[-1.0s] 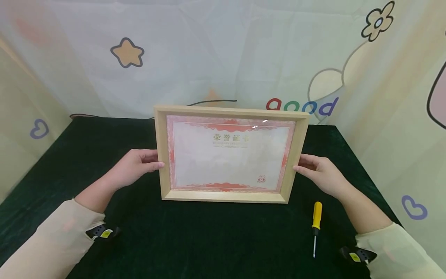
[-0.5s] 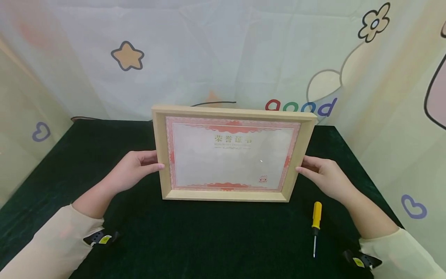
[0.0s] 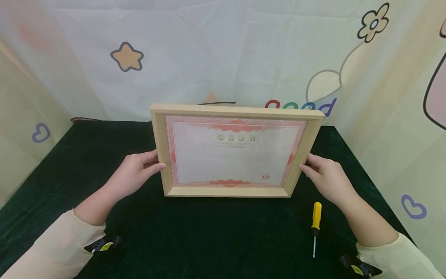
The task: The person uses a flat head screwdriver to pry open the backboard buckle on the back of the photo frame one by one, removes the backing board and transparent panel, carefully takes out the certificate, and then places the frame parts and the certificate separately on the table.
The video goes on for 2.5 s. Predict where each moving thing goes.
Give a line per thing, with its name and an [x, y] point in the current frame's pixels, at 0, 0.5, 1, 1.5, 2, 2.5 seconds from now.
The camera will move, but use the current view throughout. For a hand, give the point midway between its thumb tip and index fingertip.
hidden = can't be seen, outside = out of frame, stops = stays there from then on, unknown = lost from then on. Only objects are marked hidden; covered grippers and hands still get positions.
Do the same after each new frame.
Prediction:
left hand: [173, 158] [171, 160] [170, 160] [168, 157] [163, 150] [157, 145]
right hand: [296, 159] [296, 159] [298, 154] [297, 155] [305, 146] [306, 145]

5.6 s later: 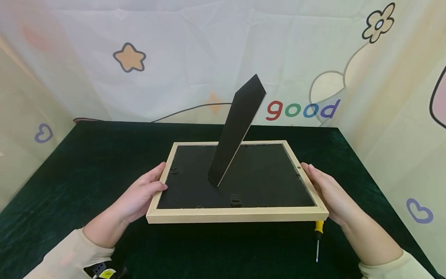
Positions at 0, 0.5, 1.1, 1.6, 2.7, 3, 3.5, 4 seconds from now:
wooden photo frame with certificate and black stand: [234, 177] [231, 181] [230, 188] stops
left hand: [172, 172] [173, 169] [177, 174] [178, 172] [181, 199] stops
right hand: [303, 162] [292, 168] [286, 173] unknown

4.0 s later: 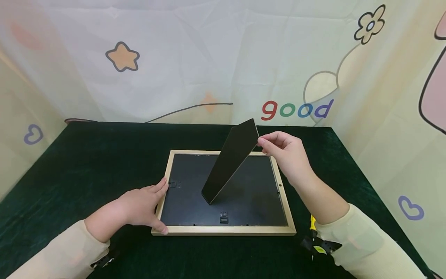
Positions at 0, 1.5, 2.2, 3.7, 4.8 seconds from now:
right hand: [259, 140] [272, 143] [274, 153] [273, 169] [304, 195]

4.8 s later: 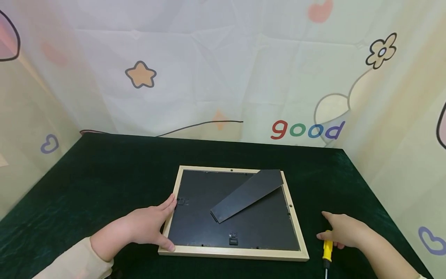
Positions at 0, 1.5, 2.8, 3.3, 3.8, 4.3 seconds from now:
yellow-handled screwdriver: [327, 257] [265, 220] [240, 223] [230, 215] [219, 210] [210, 207]
right hand: [315, 220] [275, 208] [242, 219] [232, 213] [222, 208] [213, 205]

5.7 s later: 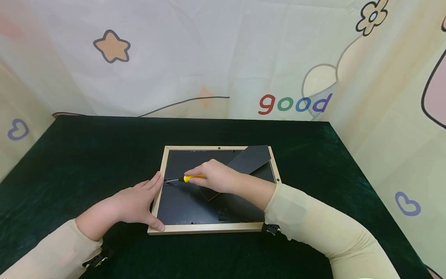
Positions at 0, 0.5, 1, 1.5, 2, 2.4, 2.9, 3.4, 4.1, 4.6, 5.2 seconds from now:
yellow-handled screwdriver: [186, 179] [188, 178] [187, 177] [186, 179] [185, 179] [184, 178] [183, 177] [171, 173] hidden hidden [170, 171]
right hand: [193, 177] [195, 176] [194, 175] [193, 177] [192, 177] [190, 176] [186, 176] [177, 171] [150, 155] [135, 154] [176, 169]

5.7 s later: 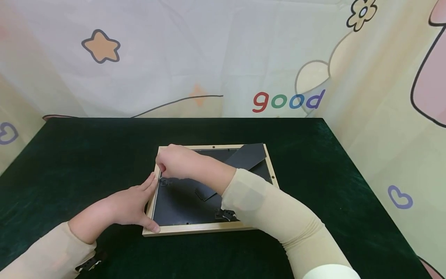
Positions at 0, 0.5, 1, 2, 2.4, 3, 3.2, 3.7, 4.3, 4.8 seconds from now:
yellow-handled screwdriver: hidden hidden hidden [238, 155] [241, 156] [237, 154] [236, 152] [235, 146] stops
right hand: [170, 173] [153, 168] [156, 161] [236, 155] [241, 157] [240, 158] [239, 156] [237, 146] [236, 154] [224, 127]

